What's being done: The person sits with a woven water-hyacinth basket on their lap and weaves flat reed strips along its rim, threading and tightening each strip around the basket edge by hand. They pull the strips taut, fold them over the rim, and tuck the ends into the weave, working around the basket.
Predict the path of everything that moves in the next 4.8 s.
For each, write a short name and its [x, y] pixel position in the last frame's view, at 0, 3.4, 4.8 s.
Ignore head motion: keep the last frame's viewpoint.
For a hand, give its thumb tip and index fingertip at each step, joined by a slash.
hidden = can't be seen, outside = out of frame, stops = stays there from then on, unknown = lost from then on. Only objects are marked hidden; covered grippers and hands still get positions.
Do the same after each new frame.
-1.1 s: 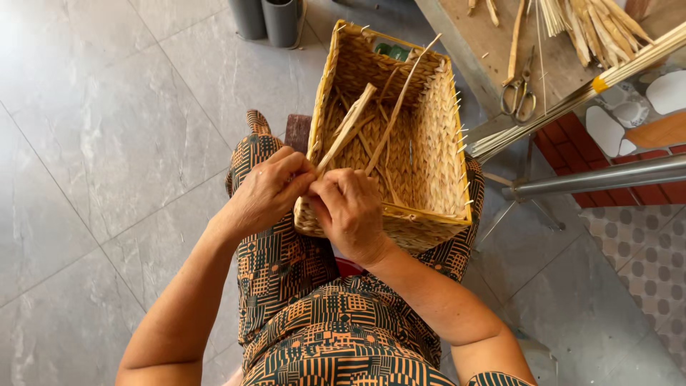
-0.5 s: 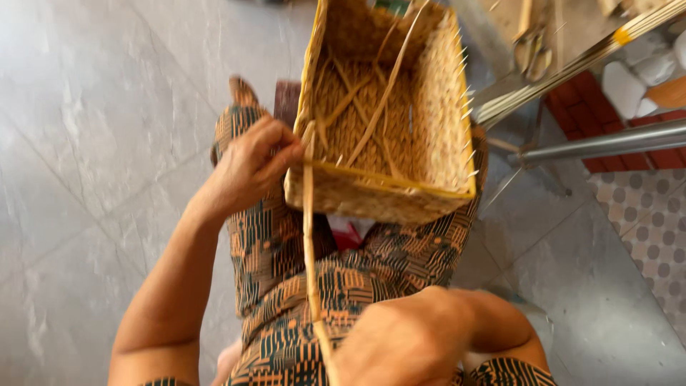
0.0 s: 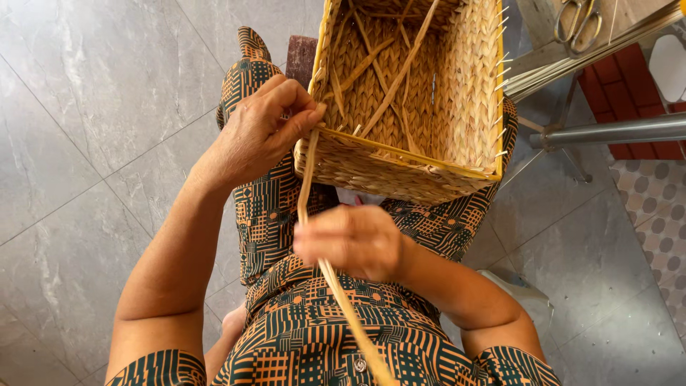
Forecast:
woven water-hyacinth basket: [405, 86] [427, 96] [419, 70]
long flat reed strip: [325, 263] [476, 102] [450, 14]
left hand: [317, 113]/[308, 111] [336, 131]/[333, 119] [327, 112]/[318, 111]
right hand: [309, 258]/[304, 245] [442, 37]/[438, 31] [349, 97]/[341, 82]

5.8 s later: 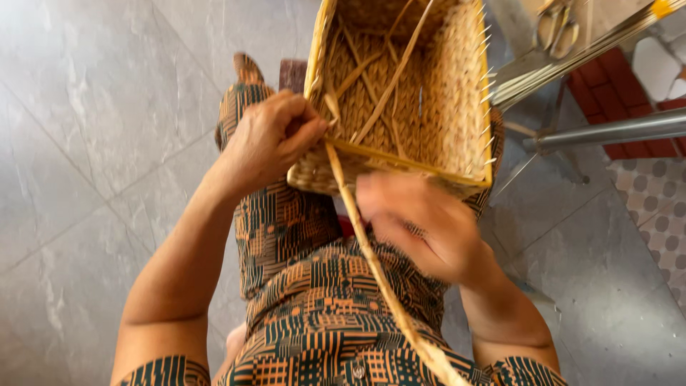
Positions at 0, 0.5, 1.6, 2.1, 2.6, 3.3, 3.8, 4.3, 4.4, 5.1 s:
woven water-hyacinth basket: [397, 84] [392, 102] [382, 109] stops
long flat reed strip: [377, 268] [340, 266] [376, 76] [382, 72] [377, 79] [338, 110] [331, 108] [329, 115] [324, 112] [338, 82]
left hand: [321, 125]/[309, 126] [323, 124]/[307, 127] [320, 140]/[323, 133] [323, 135]/[324, 126] [321, 133]/[322, 126] [315, 131]/[314, 122] [318, 134]/[313, 123] [316, 130]/[318, 124] [317, 132]/[319, 125] [317, 125]/[307, 130]
right hand: [378, 216]/[374, 202] [351, 317]/[348, 296] unknown

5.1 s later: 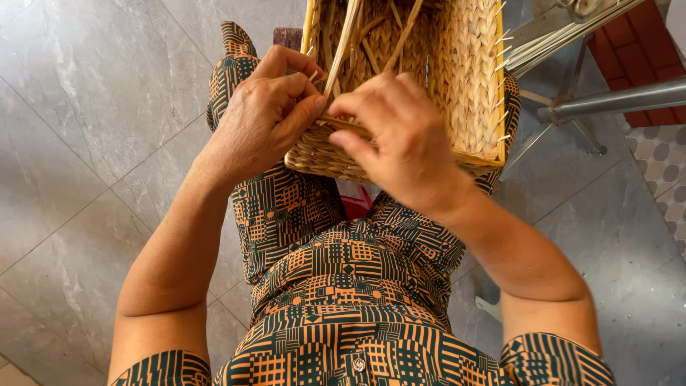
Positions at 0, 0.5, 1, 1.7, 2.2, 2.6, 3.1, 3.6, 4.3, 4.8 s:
woven water-hyacinth basket: [399, 75] [397, 80] [394, 77] [392, 84] [403, 85] [435, 82] [475, 82] [492, 75] [498, 75] [470, 102]
long flat reed strip: [343, 48] [341, 246] [373, 247] [493, 208] [505, 56] [577, 69] [632, 99] [673, 103] [666, 119] [626, 124]
left hand: [320, 101]/[308, 107] [318, 108]/[307, 109] [318, 106]/[304, 104] [317, 126]/[324, 120] [354, 130]/[357, 101] [436, 135]/[429, 115] [521, 130]/[512, 114] [507, 148]/[496, 137] [496, 167]/[487, 158] [510, 168]/[510, 143]
right hand: [336, 134]/[346, 113] [370, 338]/[365, 329] [348, 237]/[347, 225] [650, 258]/[621, 242] outside outside [553, 117]/[556, 101] outside outside outside

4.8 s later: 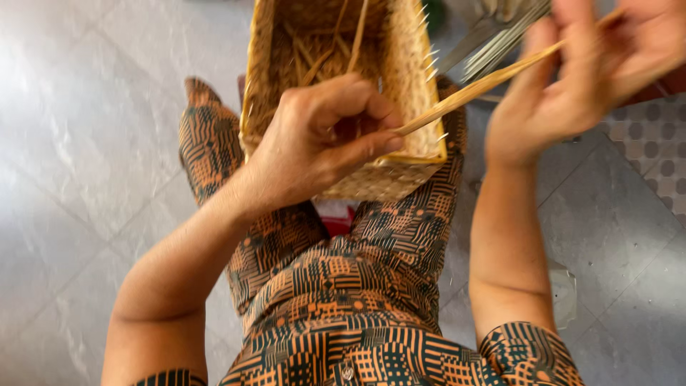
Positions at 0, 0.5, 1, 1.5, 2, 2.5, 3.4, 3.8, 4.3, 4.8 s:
woven water-hyacinth basket: [341, 88] [333, 95] [320, 88] [320, 87] [320, 88] [320, 84] [317, 80] [317, 86] [324, 88] [322, 91]
long flat reed strip: [482, 86] [359, 109] [289, 70] [281, 67] [282, 76] [262, 108] [388, 230] [362, 265] [305, 62] [308, 57]
left hand: [393, 140]/[386, 118] [272, 141]/[270, 127] [263, 128]/[265, 123] [259, 126]/[259, 122] [258, 125]/[255, 128] [251, 121]/[249, 123] [257, 122]/[258, 115] [256, 132]/[268, 127] [278, 127]/[274, 127] [272, 123]/[276, 126]
right hand: [553, 34]/[597, 17] [381, 6]/[361, 30] [303, 35]/[297, 54] [292, 76]/[286, 78] [299, 113]/[306, 117] [292, 182]/[290, 177] [367, 224]/[367, 214] [354, 264]/[353, 249] unknown

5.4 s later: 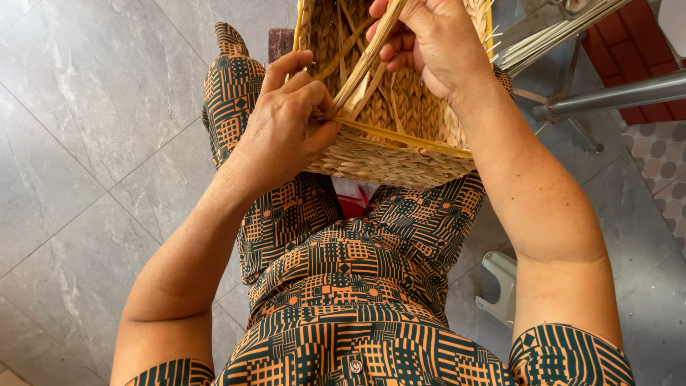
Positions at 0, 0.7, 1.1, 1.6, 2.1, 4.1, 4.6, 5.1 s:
long flat reed strip: [372, 51] [368, 68] [345, 95] [353, 187] [408, 263] [379, 23] [368, 52] [352, 62]
left hand: [333, 124]/[320, 116] [332, 109]/[321, 109] [330, 94]/[315, 107] [334, 94]/[321, 107] [335, 116]/[334, 105] [341, 107]/[336, 105] stops
right hand: outside/[383, 14] [382, 81]/[393, 82] [346, 171]/[352, 162] [355, 165]/[339, 150] [401, 300]/[390, 268] outside/[414, 3] [393, 14]/[378, 36] [354, 86]/[360, 107]

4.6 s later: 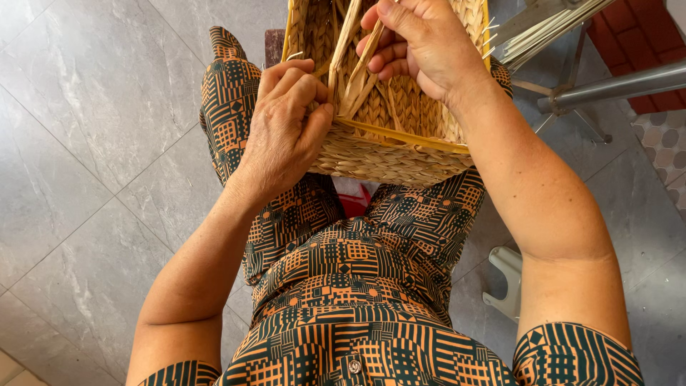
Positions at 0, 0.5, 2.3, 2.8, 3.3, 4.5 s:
woven water-hyacinth basket: [386, 71] [387, 69] [384, 85] [380, 79] [379, 76] [384, 73]
long flat reed strip: [359, 43] [344, 54] [436, 49] [390, 52] [381, 58] [372, 80]
left hand: [327, 106]/[325, 103] [330, 103]/[327, 100] [331, 128]/[337, 124] [342, 115]/[331, 114] [341, 112]/[332, 108] [348, 109]/[334, 104]
right hand: [385, 2]/[370, 26] [347, 79]/[355, 102] outside/[513, 4] unknown

